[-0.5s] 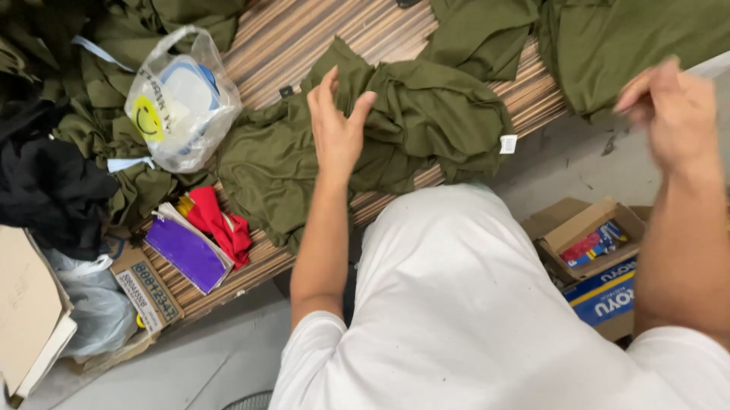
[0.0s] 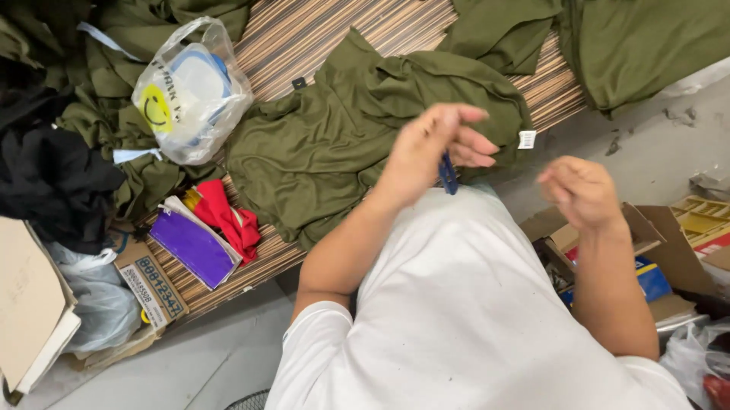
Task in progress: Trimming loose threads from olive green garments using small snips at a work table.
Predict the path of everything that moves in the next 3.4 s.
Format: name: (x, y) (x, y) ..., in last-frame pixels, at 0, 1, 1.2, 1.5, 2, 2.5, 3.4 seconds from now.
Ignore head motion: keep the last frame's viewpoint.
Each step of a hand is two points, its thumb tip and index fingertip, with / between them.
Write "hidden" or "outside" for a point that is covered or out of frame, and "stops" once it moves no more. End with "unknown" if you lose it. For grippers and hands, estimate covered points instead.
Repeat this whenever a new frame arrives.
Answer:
olive green garment with white tag: (371, 123) (377, 123) (373, 119) (372, 122) (380, 123) (380, 122) (388, 125)
small blue thread snips: (448, 174) hidden hidden hidden hidden (390, 134) hidden
left hand: (455, 114)/(481, 115) (418, 147)/(416, 134) (416, 146)/(415, 132) (421, 95)/(408, 101) (399, 97)/(396, 112) (392, 73)/(391, 88) (328, 87)/(331, 93)
right hand: (556, 169)/(544, 179) (486, 128)/(488, 122) (424, 102)/(436, 91) (435, 107)/(436, 95) (444, 103)/(443, 104) (460, 114)/(457, 121) (520, 115)/(526, 116)

